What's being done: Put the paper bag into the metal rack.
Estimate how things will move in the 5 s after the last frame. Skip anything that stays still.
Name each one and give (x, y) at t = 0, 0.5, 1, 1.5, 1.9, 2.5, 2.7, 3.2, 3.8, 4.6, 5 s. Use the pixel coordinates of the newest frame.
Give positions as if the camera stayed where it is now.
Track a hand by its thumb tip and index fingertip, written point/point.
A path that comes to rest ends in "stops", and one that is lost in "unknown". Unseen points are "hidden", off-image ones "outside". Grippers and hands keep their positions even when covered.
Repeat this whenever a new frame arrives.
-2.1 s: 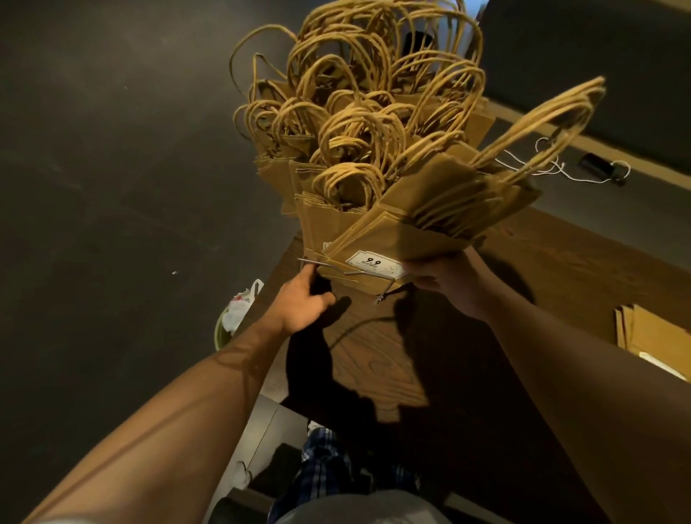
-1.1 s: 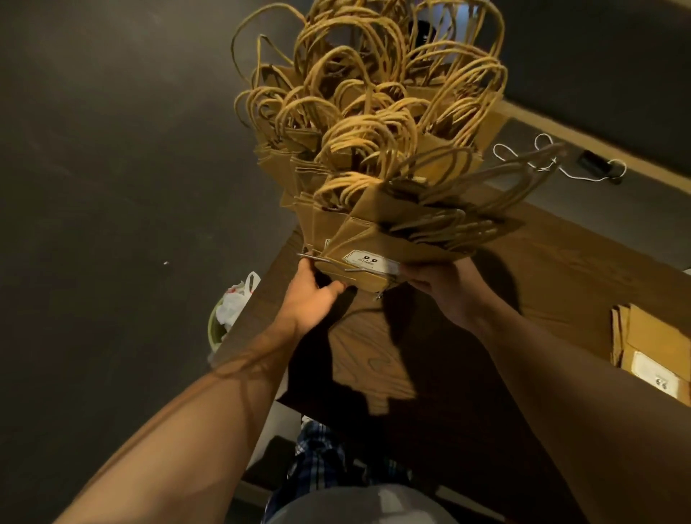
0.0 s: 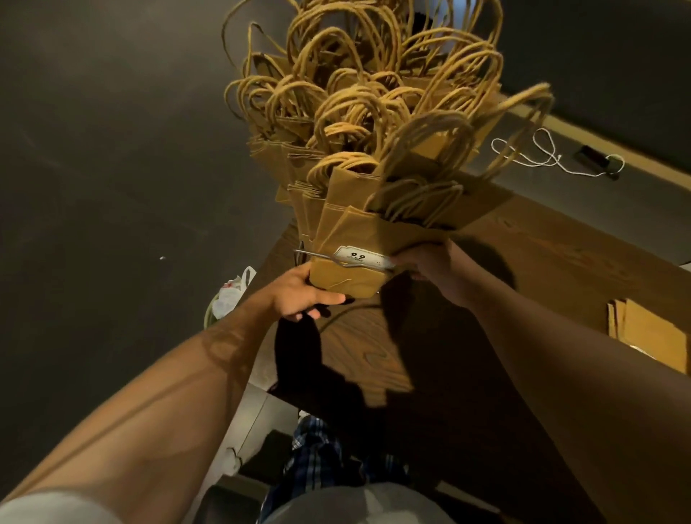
bundle of brown paper bags: (387, 221) (395, 221) (402, 212) (407, 203) (409, 210) (403, 199) (389, 224) (366, 242) (348, 233) (364, 230) (391, 235)
left hand: (343, 300)/(337, 282) (341, 282)/(340, 280) (348, 298)/(348, 281) (350, 293)/(350, 286) (351, 283)/(351, 274) (351, 280)/(350, 265) (348, 282)/(342, 268) (333, 275)/(321, 276) (306, 227)/(300, 230) (324, 235)/(316, 210) (351, 240)/(349, 215)
right hand: (389, 257)/(384, 240) (385, 265)/(384, 234) (397, 269)/(393, 246) (398, 272)/(393, 253) (391, 282)/(384, 268) (394, 274)/(386, 247) (382, 287)/(373, 261) (375, 282)/(370, 266) (378, 266)/(378, 259) (388, 242)/(394, 264) (421, 246)/(414, 262)

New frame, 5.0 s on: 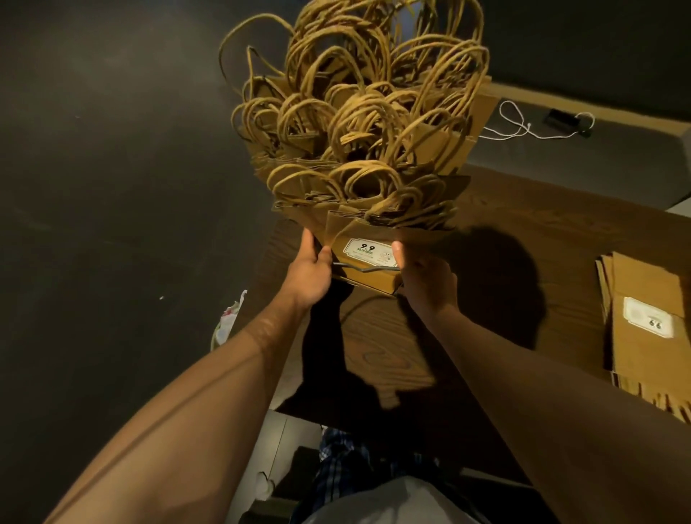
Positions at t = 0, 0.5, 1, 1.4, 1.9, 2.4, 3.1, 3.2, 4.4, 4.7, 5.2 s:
bundle of brown paper bags: (370, 233) (382, 239) (352, 240) stops
bundle of brown paper bags: (649, 322) (649, 322) (649, 322) (649, 322) (649, 323) (650, 321) (584, 258) (592, 255) (492, 215) (497, 206) (460, 215)
left hand: (330, 246)/(325, 222) (341, 243)/(338, 256) (433, 280)/(429, 310) (592, 331)/(586, 335) (646, 351)/(633, 347) (629, 341)/(619, 344) (572, 259)/(569, 245) (578, 261)/(582, 243) (404, 302)/(397, 270) (424, 311)/(402, 272) (380, 266)/(386, 265)
right hand: (398, 240)/(396, 256) (414, 255)/(412, 270) (462, 286)/(455, 277) (634, 324)/(632, 318) (658, 348)/(689, 361) (682, 346)/(674, 342) (619, 272)/(660, 247) (589, 297)/(589, 284) (484, 241)/(483, 230) (486, 232)/(494, 203) (454, 251)/(452, 229)

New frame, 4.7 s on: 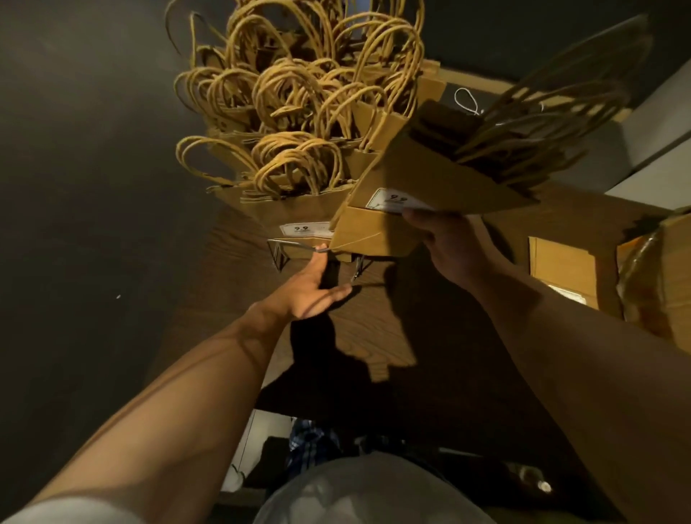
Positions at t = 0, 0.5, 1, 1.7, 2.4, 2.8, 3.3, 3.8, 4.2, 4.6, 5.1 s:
bundle of brown paper bags: (416, 189) (386, 199) (345, 226) (335, 228) (322, 242) (322, 239) (298, 249) stops
bundle of brown paper bags: (564, 279) (564, 279) (564, 279) (564, 279) (564, 279) (564, 279) (564, 279) (564, 279) (562, 304) (543, 289) (526, 270)
left hand: (357, 296)/(340, 258) (316, 254)/(324, 252) (312, 256)/(308, 255) (278, 250)/(285, 236) (297, 271)/(294, 258) (287, 254)/(272, 271) (376, 299)/(370, 302) (532, 313)/(523, 307) (562, 324)/(550, 321) (542, 315)/(513, 271) (527, 267)/(527, 255)
right hand: (404, 214)/(412, 186) (379, 235)/(379, 213) (338, 240)/(349, 233) (365, 232)/(361, 237) (346, 254)/(347, 257) (348, 238)/(361, 264) (434, 268)/(424, 266) (584, 311)/(583, 315) (577, 331)/(607, 341) (566, 322)/(573, 300) (556, 262)/(624, 240)

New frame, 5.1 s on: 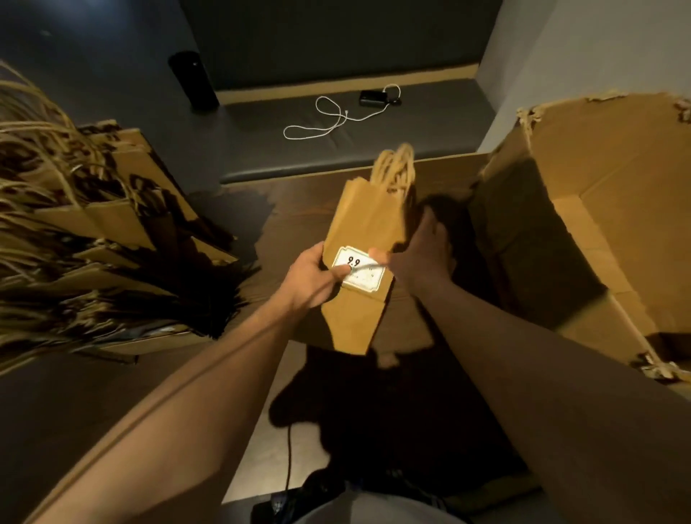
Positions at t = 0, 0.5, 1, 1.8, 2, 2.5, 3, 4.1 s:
bundle of brown paper bags: (364, 265) (301, 233) (146, 277) (155, 264) (166, 285) (159, 302) (139, 312) (139, 310)
left hand: (348, 268)/(347, 255) (270, 290)/(285, 297) (151, 373)/(150, 352) (128, 331)/(131, 312) (136, 350)/(144, 328) (126, 335)/(138, 304) (108, 334)/(111, 321) (102, 335)/(102, 309)
right hand: (374, 252)/(428, 207) (302, 286)/(289, 265) (163, 317)/(152, 303) (166, 296)/(153, 284) (167, 306)/(163, 294) (163, 314)/(158, 302) (147, 315)/(163, 293) (163, 325)/(185, 310)

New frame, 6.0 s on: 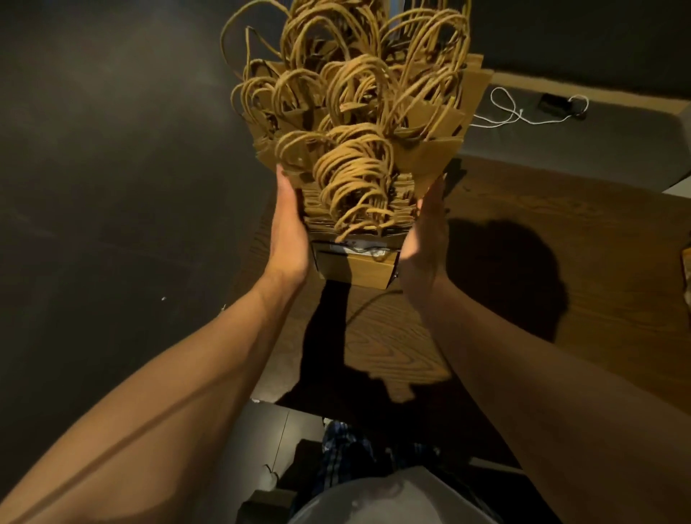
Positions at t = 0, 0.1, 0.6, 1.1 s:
left hand: (293, 168)/(308, 168) (308, 154)/(307, 155) (269, 147)/(284, 158) (319, 103)/(327, 122)
right hand: (425, 187)/(419, 188) (422, 176)/(400, 179) (437, 157)/(432, 159) (410, 119)/(412, 119)

